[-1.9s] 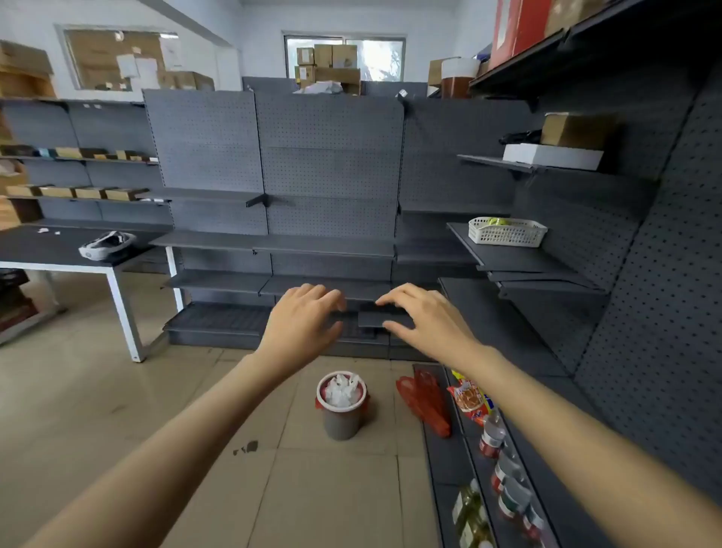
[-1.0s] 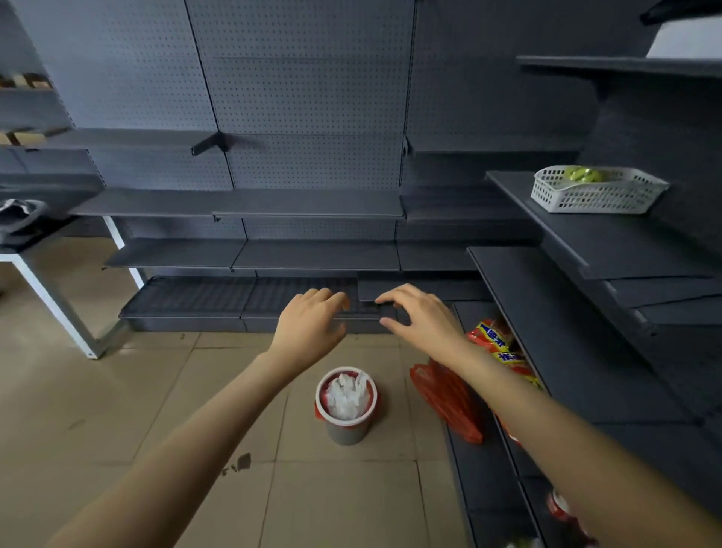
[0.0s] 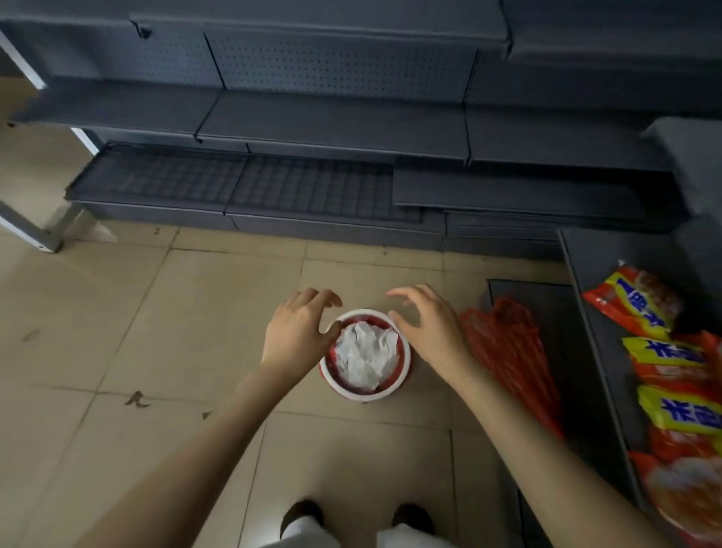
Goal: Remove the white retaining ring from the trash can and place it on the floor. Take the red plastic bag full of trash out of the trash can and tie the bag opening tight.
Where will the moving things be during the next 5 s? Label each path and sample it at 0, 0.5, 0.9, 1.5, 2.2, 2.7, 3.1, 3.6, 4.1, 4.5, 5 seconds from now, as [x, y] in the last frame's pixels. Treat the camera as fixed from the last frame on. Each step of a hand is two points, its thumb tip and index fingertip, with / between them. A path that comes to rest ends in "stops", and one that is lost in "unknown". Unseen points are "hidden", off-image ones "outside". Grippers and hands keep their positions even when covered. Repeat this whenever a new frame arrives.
white plastic retaining ring: [364, 355] [364, 355] [364, 361] [364, 362] [354, 345] [248, 389] [230, 421] [245, 435] [293, 420] stops
left hand: [340, 321]/[337, 305] [338, 339]/[337, 329] [332, 350]/[332, 336] [325, 357]/[330, 338] [311, 348]/[310, 322] [209, 400]/[194, 379] [202, 441]/[187, 426] [227, 448]/[210, 440] [217, 414]/[207, 398] [272, 356]/[271, 337] [346, 338]/[346, 321]
right hand: [390, 315]/[389, 297] [381, 336]/[380, 325] [410, 346]/[408, 334] [400, 355]/[404, 342] [393, 339]/[397, 324] [294, 350]/[288, 340] [262, 376]/[256, 370] [270, 409]/[267, 394] [247, 382]/[242, 371] [303, 337]/[298, 324] [398, 328]/[395, 314]

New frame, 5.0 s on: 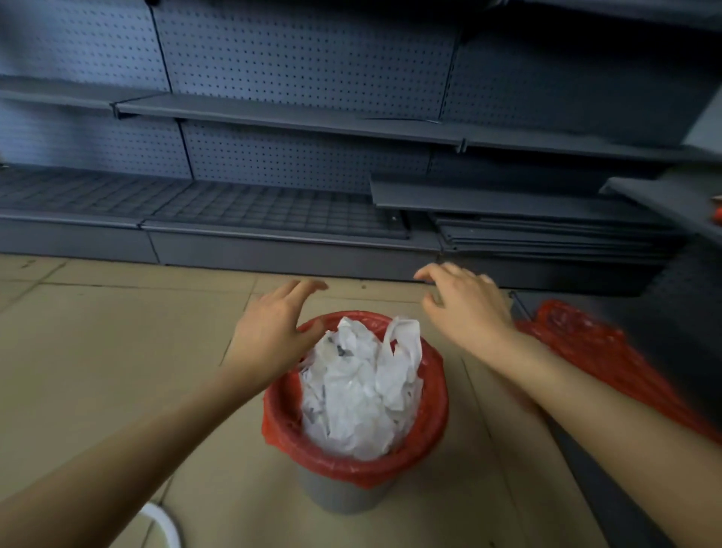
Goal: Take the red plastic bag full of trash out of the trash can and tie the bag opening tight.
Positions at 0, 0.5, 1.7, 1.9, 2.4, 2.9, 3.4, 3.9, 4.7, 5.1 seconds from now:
red plastic bag full of trash: [357, 395] [357, 395] [357, 395] [359, 386] [356, 378] [350, 381] [350, 380] [353, 372] [356, 346] [360, 342]
left hand: [324, 320]/[324, 288] [284, 373]/[288, 348] [270, 364]/[288, 357] [282, 352]/[299, 342] [293, 328]/[296, 327] [278, 330]/[285, 326] [280, 341]/[282, 339] [272, 343]/[277, 339] [270, 427]/[283, 404] [289, 402]/[282, 407]
right hand: [428, 290]/[417, 271] [442, 357]/[440, 350] [425, 332]/[429, 333] [417, 321]/[425, 323] [418, 314]/[423, 316] [442, 346]/[446, 343] [437, 346]/[439, 345] [418, 311]/[424, 309] [406, 270]/[413, 269] [409, 281]/[416, 281]

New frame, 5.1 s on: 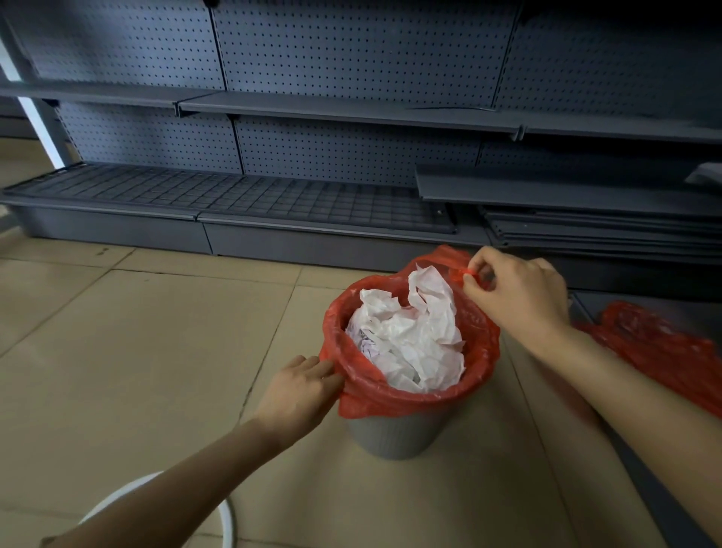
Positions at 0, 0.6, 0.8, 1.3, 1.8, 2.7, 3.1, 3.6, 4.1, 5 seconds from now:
red plastic bag full of trash: [411, 337] [387, 332] [391, 320] [393, 324] [387, 334] [392, 324] [406, 328] [401, 344] [401, 344] [383, 346]
left hand: [338, 392]/[330, 397] [347, 250]/[347, 251] [343, 213]/[347, 217] [361, 219]/[364, 220] [329, 255]/[329, 253] [359, 211]/[367, 210] [421, 233]/[428, 202] [399, 259]/[399, 259] [418, 255]/[408, 261] [394, 291]/[385, 261]
right hand: [467, 275]/[475, 275] [443, 235]/[456, 236] [436, 199]/[457, 206] [450, 233]/[459, 233] [445, 244]/[454, 247] [454, 195]/[462, 200] [429, 199]/[432, 193] [422, 265]/[417, 258] [415, 268]/[420, 271] [392, 265]/[389, 259]

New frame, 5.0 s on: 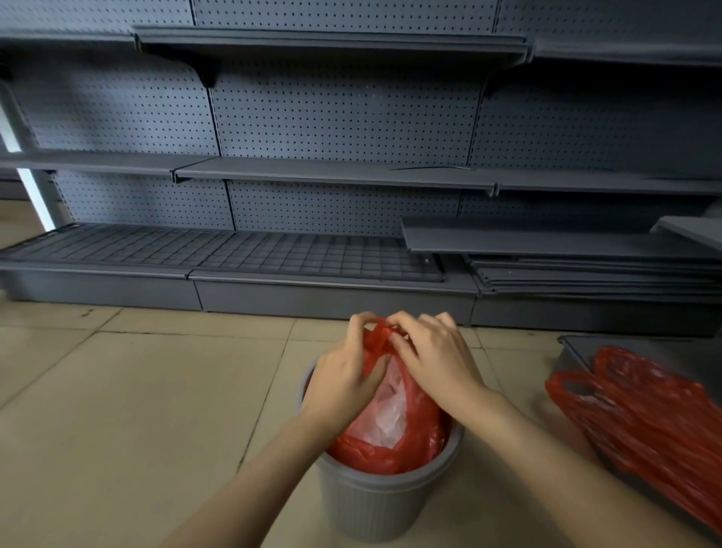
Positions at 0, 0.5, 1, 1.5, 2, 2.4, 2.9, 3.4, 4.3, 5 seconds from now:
red plastic bag full of trash: [385, 415] [388, 417] [391, 421] [388, 427] [390, 427] [384, 426] [382, 414] [381, 415] [375, 422] [373, 432]
left hand: [392, 356]/[382, 326] [387, 374]/[377, 361] [383, 365]/[384, 356] [384, 373]/[380, 374] [385, 381]/[393, 372] [369, 393]/[377, 375] [377, 354]/[354, 358] [330, 374]/[313, 376] [316, 398]/[320, 384] [336, 425]/[341, 416]
right hand: [389, 330]/[385, 323] [398, 338]/[390, 337] [392, 345]/[402, 333] [399, 381]/[401, 377] [392, 370]/[398, 358] [390, 369]/[403, 371] [402, 344]/[415, 358] [440, 370]/[451, 372] [416, 402]/[405, 395] [374, 403]/[386, 391]

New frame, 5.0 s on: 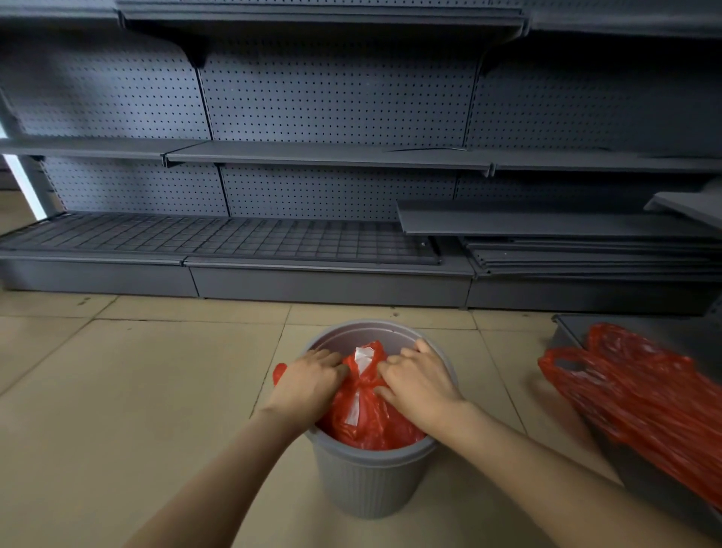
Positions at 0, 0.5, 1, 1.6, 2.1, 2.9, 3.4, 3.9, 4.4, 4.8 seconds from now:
red plastic bag full of trash: [368, 407] [366, 385] [371, 389] [371, 397] [370, 395] [371, 397] [375, 399] [378, 406] [375, 411] [371, 408]
left hand: [331, 401]/[336, 392] [336, 328]/[323, 332] [312, 358]/[320, 352] [316, 377]/[325, 366] [335, 342]/[327, 342] [377, 325]/[382, 287] [374, 339]/[377, 344] [376, 348]/[376, 337] [370, 367]/[358, 364] [369, 365]/[359, 362]
right hand: [369, 379]/[380, 368] [378, 323]/[394, 324] [416, 349]/[429, 346] [418, 361]/[429, 363] [397, 323]/[398, 322] [365, 327]/[376, 323] [388, 326]/[391, 320] [359, 343]/[366, 317] [389, 347]/[390, 346] [377, 349]/[373, 329]

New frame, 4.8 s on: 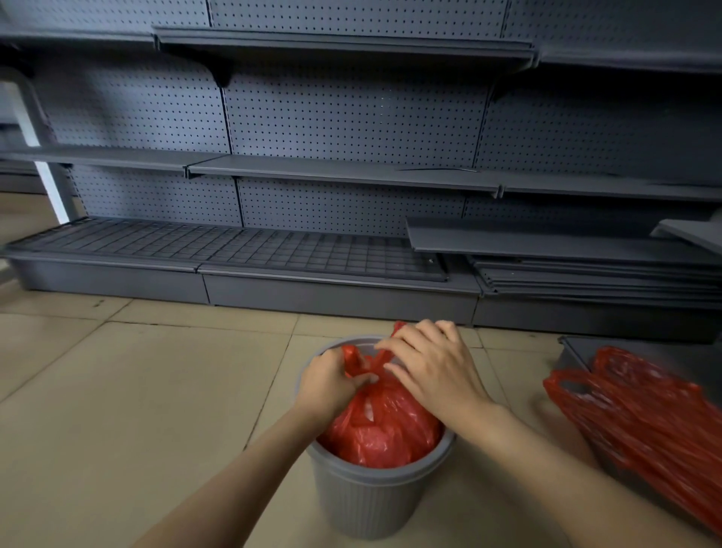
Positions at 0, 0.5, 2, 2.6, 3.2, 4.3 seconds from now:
red plastic bag full of trash: [378, 419] [378, 422] [384, 438] [392, 441] [389, 440] [386, 432]
left hand: [377, 376]/[366, 373] [384, 396]/[376, 387] [372, 395]/[374, 386] [381, 392]/[381, 385] [388, 390]/[383, 387] [341, 391]/[335, 381]
right hand: [386, 361]/[382, 342] [385, 385]/[380, 379] [395, 402]/[391, 391] [387, 419]/[399, 397] [393, 392]/[401, 384] [384, 396]/[388, 388]

